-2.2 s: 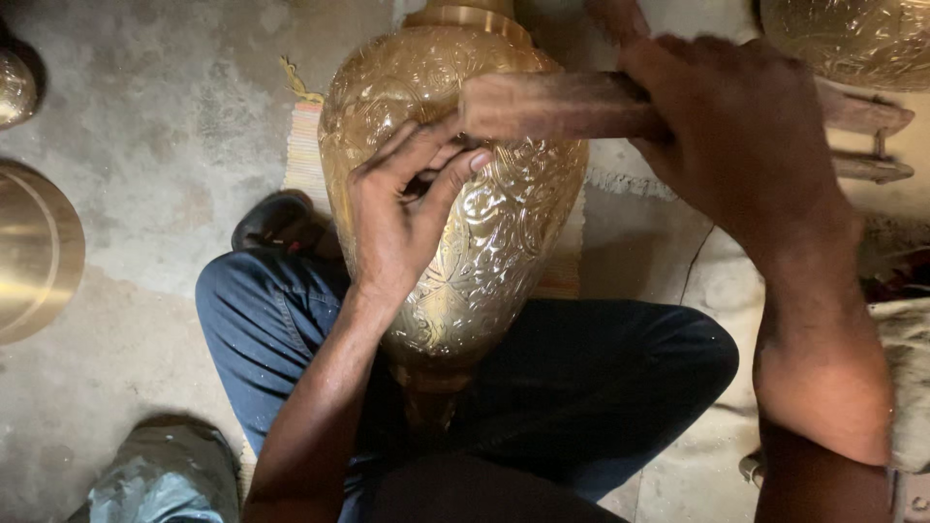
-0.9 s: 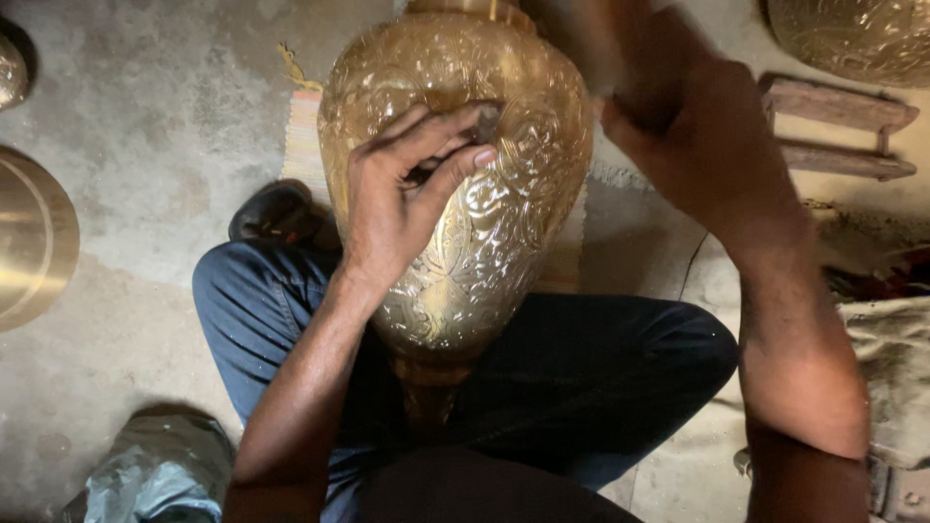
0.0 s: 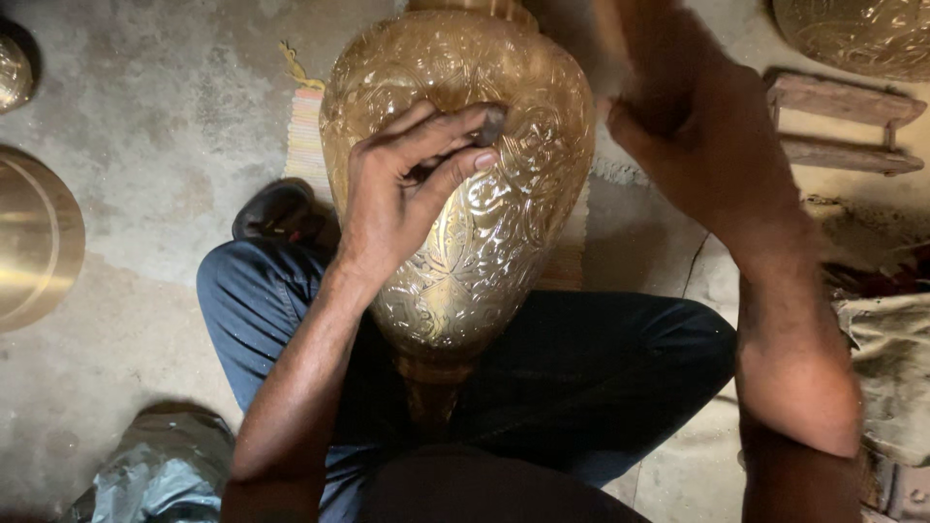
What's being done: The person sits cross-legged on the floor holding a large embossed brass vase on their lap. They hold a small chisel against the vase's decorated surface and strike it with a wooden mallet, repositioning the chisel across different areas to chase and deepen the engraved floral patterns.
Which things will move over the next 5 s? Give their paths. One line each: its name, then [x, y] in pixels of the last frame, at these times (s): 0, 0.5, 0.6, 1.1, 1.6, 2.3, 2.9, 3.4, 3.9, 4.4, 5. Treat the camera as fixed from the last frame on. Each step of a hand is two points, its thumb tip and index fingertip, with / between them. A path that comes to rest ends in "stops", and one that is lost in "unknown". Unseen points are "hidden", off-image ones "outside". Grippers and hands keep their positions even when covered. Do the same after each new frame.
small metal chisel: [490, 125] [479, 129] [481, 131] [484, 118] [519, 156] [520, 154] [521, 141] [530, 156] [530, 152] [519, 158] [519, 154]
wooden mallet stick: [650, 44] [576, 94] [579, 109] [587, 93] [584, 145] [603, 175] [646, 156] [740, 164] [631, 163] [603, 177] [596, 171]
left hand: [481, 163]/[478, 126] [482, 158]/[482, 117] [484, 152]/[479, 114] [482, 145]/[486, 107] [503, 182]/[527, 146] [501, 179]/[523, 140] [502, 174]/[521, 128] [507, 187]/[529, 145] [508, 180]/[530, 137] [502, 181]/[510, 156] [504, 175]/[508, 146]
right hand: [617, 116]/[631, 64] [622, 130]/[634, 127] [613, 130]/[641, 115] [610, 131]/[639, 106] [601, 195]/[619, 171] [629, 214]/[648, 204] [615, 209]/[646, 211] [645, 186]/[655, 199] [625, 209]/[646, 210] [637, 213]/[656, 198] [627, 211]/[644, 193]

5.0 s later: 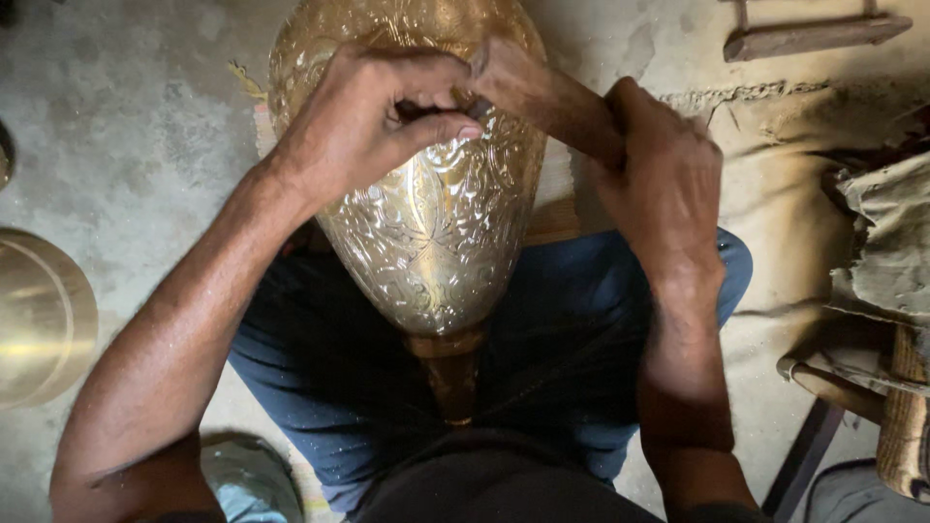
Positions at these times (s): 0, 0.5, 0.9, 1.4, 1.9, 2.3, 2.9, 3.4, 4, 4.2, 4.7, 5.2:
wooden mallet stick: [559, 108] [570, 98] [557, 106] [596, 71] [657, 77] [587, 97] [563, 114] [667, 69] [572, 101] [569, 101] [567, 98] [597, 74]
left hand: [466, 132]/[464, 102] [470, 134]/[483, 87] [466, 126]/[475, 88] [474, 138]/[484, 92] [472, 137]/[484, 91] [473, 139]/[484, 88] [472, 133]/[479, 90] [471, 130]/[478, 84] [473, 134]/[484, 87] [475, 128]/[482, 80] [474, 132]/[475, 97] [472, 127]/[479, 82]
right hand: [601, 141]/[613, 116] [585, 129]/[620, 106] [597, 144]/[618, 122] [616, 127]/[636, 93] [613, 126]/[644, 120] [601, 142]/[629, 113] [594, 151]/[613, 124] [611, 104]/[644, 75] [611, 140]/[623, 109] [601, 139]/[613, 109] [603, 135]/[623, 101] [619, 129]/[636, 97]

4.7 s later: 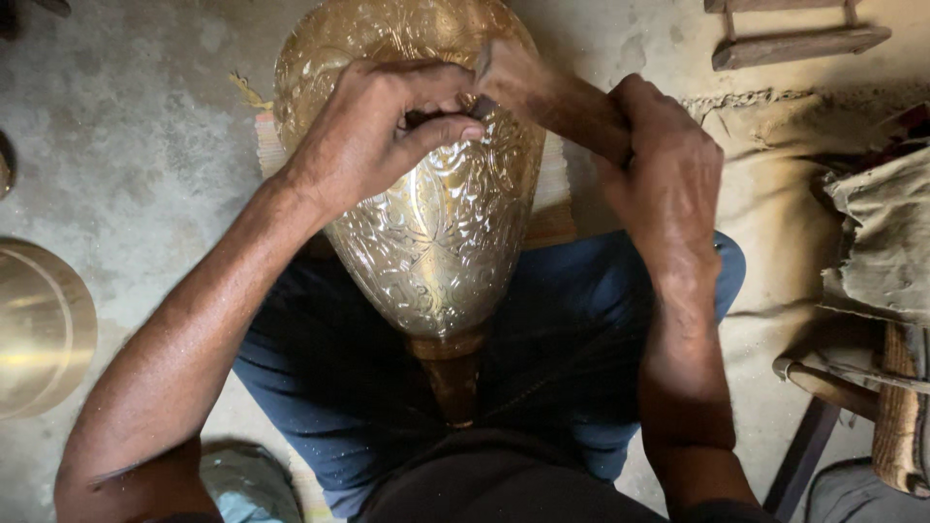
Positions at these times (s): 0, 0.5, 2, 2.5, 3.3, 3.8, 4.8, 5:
wooden mallet stick: [562, 106] [591, 82] [567, 94] [552, 89] [570, 98] [564, 100] [624, 71] [619, 69]
left hand: [474, 138]/[474, 105] [472, 133]/[478, 91] [467, 131]/[475, 79] [465, 132]/[469, 93] [473, 131]/[474, 91] [472, 135]/[473, 89] [470, 127]/[476, 79] [466, 130]/[473, 90]
right hand: [598, 141]/[616, 108] [614, 135]/[628, 104] [599, 139]/[621, 99] [571, 149]/[584, 113] [609, 145]/[621, 113] [617, 132]/[627, 100] [598, 137]/[629, 119] [589, 127]/[613, 98]

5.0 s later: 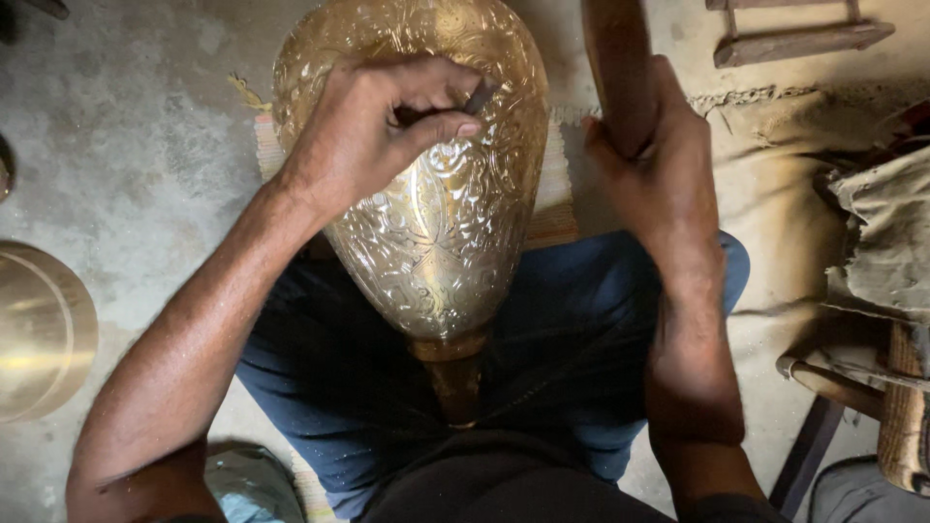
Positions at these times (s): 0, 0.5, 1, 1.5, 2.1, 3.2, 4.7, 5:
small metal chisel: [480, 96] [477, 107] [480, 105] [465, 110] [489, 151] [487, 151] [487, 144] [480, 151]
wooden mallet stick: [622, 67] [563, 98] [562, 99] [538, 137] [579, 131] [565, 156] [627, 123] [557, 153]
left hand: [467, 129]/[474, 88] [467, 129]/[466, 100] [468, 131]/[470, 99] [462, 146]/[459, 113] [477, 178]/[486, 146] [482, 173]/[485, 141] [475, 173]/[487, 134] [470, 172]/[482, 135]
right hand: [591, 126]/[616, 96] [596, 131]/[611, 101] [608, 136]/[622, 113] [568, 179]/[580, 152] [600, 180]/[619, 137] [590, 209]/[614, 173] [592, 184]/[629, 165] [597, 194]/[609, 172]

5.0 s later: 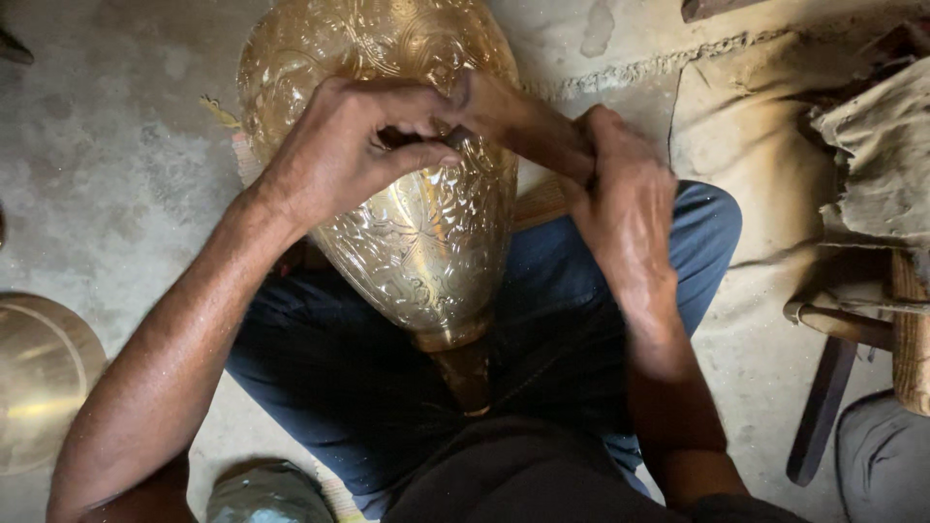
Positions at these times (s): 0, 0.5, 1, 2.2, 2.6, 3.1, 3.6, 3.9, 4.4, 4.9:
small metal chisel: [455, 135] [472, 141] [471, 137] [473, 139] [469, 138] [471, 131] stops
wooden mallet stick: [533, 128] [600, 97] [568, 117] [607, 102] [546, 126] [557, 118] [594, 114] [586, 111] [538, 125] [555, 117]
left hand: [448, 158]/[455, 119] [456, 168]/[470, 132] [459, 168]/[468, 131] [463, 164]/[472, 130] [459, 163]/[461, 137] [460, 157]/[468, 117] [459, 163]/[470, 125] [457, 158]/[466, 114] [452, 156]/[458, 120] [452, 159]/[466, 119]
right hand: [579, 164]/[588, 140] [560, 143]/[584, 129] [581, 164]/[607, 126] [588, 147]/[610, 143] [574, 163]/[589, 133] [593, 144]/[602, 121] [576, 143]/[603, 131] [565, 152]/[584, 130] [577, 138]/[588, 133] [589, 146]/[592, 124]

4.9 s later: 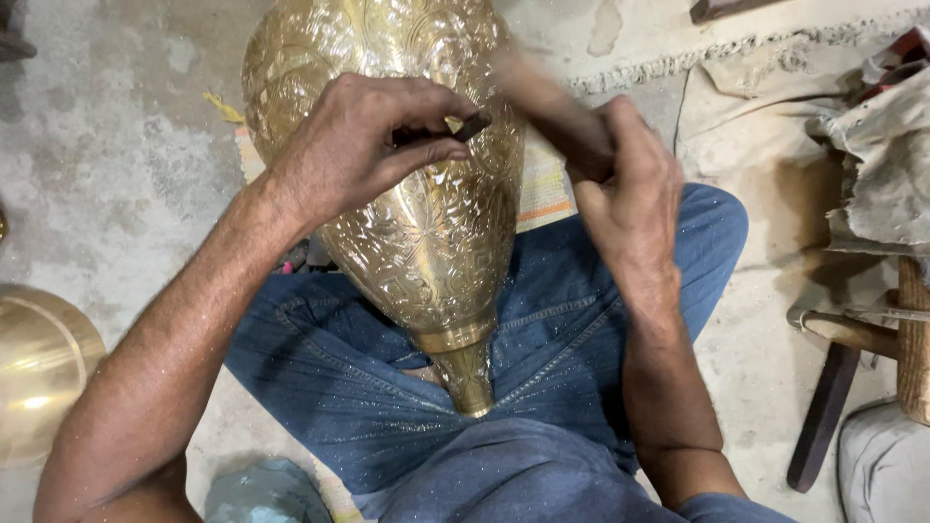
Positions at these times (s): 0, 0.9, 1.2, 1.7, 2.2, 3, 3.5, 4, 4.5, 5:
wooden mallet stick: [561, 118] [544, 124] [558, 121] [596, 115] [623, 82] [562, 115] [606, 102] [586, 124] [519, 131] [570, 125]
right hand: [594, 148]/[599, 126] [582, 147]/[587, 139] [598, 142]/[602, 127] [592, 145]/[606, 126] [580, 149]/[611, 106] [592, 147]/[606, 122] [579, 145]/[608, 132] [573, 162]/[586, 153] [560, 160]/[561, 141] [590, 155]/[581, 127]

